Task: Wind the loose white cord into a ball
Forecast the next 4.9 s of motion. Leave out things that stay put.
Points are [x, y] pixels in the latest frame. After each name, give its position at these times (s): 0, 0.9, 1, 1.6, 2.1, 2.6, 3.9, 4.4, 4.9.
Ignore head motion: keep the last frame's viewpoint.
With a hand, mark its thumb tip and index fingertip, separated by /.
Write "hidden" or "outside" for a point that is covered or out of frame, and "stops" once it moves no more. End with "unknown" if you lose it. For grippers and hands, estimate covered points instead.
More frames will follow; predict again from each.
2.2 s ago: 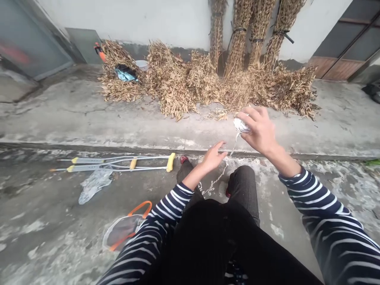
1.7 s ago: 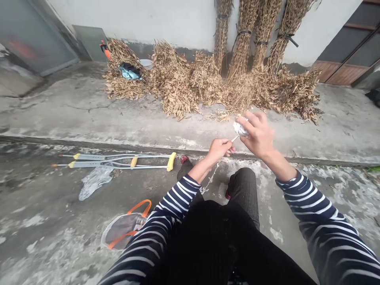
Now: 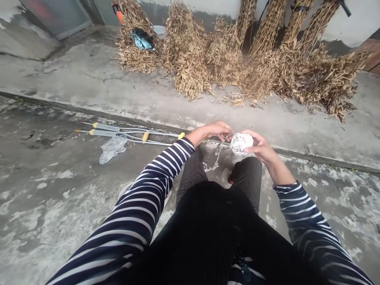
ball of white cord: [241, 143] [331, 104] [358, 93] [366, 81] [257, 130] [258, 136] [298, 110] [314, 95] [343, 70]
left hand: [233, 135]/[233, 137] [231, 159]/[226, 160] [230, 155]/[225, 157] [231, 155]/[235, 154] [252, 135]/[255, 122] [233, 125]/[234, 130] [226, 150]/[225, 152] [234, 143]/[235, 147] [230, 151]/[230, 152]
right hand: [243, 151]/[241, 134] [326, 116]/[335, 93] [359, 107]/[377, 77] outside [260, 133]/[258, 116] [264, 144]/[262, 122] [312, 113]/[301, 94] unknown

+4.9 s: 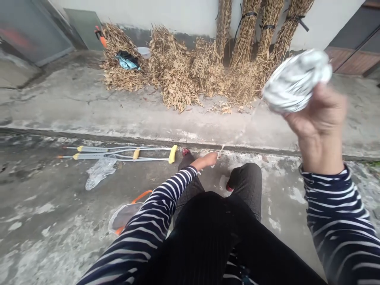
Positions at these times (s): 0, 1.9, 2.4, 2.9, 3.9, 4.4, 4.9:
ball of white cord: [296, 81] [316, 133] [318, 123] [283, 144] [250, 150] [253, 143] [251, 141]
right hand: [310, 83]/[303, 49] [313, 147]/[331, 118] [319, 139]/[341, 103] [295, 152]/[284, 122] [255, 161]/[251, 137] [255, 153]/[255, 130] [253, 151]/[252, 126]

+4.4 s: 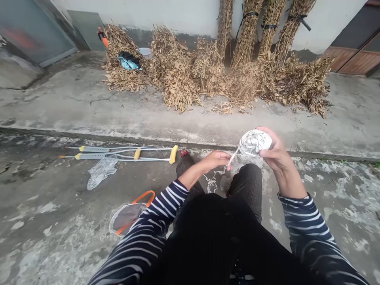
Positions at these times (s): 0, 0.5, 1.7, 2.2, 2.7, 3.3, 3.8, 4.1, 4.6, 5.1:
ball of white cord: [255, 143] [253, 142] [262, 129] [260, 123] [241, 131] [272, 97] [260, 102] [255, 104] stops
left hand: [232, 161]/[233, 162] [239, 139]/[242, 137] [237, 148]/[235, 150] [235, 150]/[233, 158] [239, 151]/[238, 161] [235, 151]/[232, 156] [229, 149]/[229, 139] [249, 122]/[248, 119] [239, 126]/[241, 128] [237, 131]/[237, 131]
right hand: [257, 154]/[257, 130] [255, 152]/[253, 127] [263, 145]/[264, 113] [264, 134]/[258, 108] [235, 141]/[243, 121] [257, 109]/[284, 73] unknown

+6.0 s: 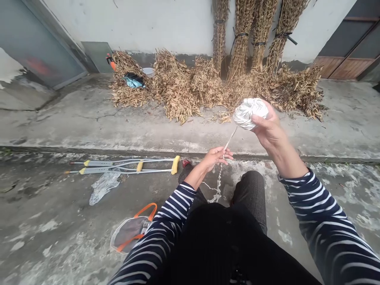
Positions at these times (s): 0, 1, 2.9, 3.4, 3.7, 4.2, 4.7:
ball of white cord: [251, 113] [231, 140] hidden hidden hidden [261, 119] [250, 124]
left hand: [230, 149]/[230, 152] [225, 143]/[224, 154] unknown
right hand: [249, 118]/[251, 99] [227, 147]/[230, 132] unknown

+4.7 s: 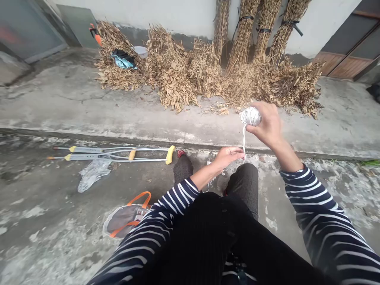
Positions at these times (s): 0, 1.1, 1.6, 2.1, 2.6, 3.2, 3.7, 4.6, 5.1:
ball of white cord: [251, 116] [242, 147] [246, 130] [252, 118] [252, 115] [256, 106] [251, 108] [263, 102] [241, 133]
left hand: [248, 154]/[245, 155] [203, 128]/[205, 134] [235, 146]/[236, 148] [238, 141]/[236, 143] [235, 142]/[236, 145] [229, 137]/[229, 129] [237, 137]/[235, 138] [219, 158]/[219, 158] [219, 130]/[222, 141]
right hand: [247, 124]/[248, 106] [241, 154]/[240, 140] [244, 137]/[245, 119] [246, 127]/[258, 109] [245, 123]/[256, 105] [250, 115]/[261, 93] [245, 116]/[254, 96] [258, 109]/[265, 91] [241, 140]/[236, 127]

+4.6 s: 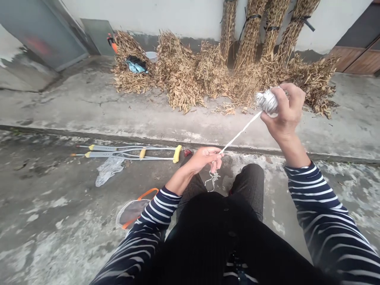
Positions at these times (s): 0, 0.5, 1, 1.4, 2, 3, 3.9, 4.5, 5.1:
ball of white cord: [268, 101] [246, 133] [236, 158] [240, 154] [244, 157] [259, 112] [274, 86] [250, 103] [254, 99]
left hand: [223, 157]/[223, 157] [223, 129]/[225, 140] [215, 128]/[215, 132] [223, 147]/[220, 150] [236, 146]/[237, 150] [242, 145]/[242, 150] [222, 154]/[222, 151] [246, 122]/[243, 126] [240, 140]/[237, 142]
right hand: [263, 109]/[270, 91] [246, 140]/[241, 127] [239, 168]/[235, 139] [242, 164]/[239, 142] [250, 163]/[241, 144] [259, 115]/[259, 100] [274, 91]/[278, 67] [250, 107]/[250, 90] [252, 104]/[257, 88]

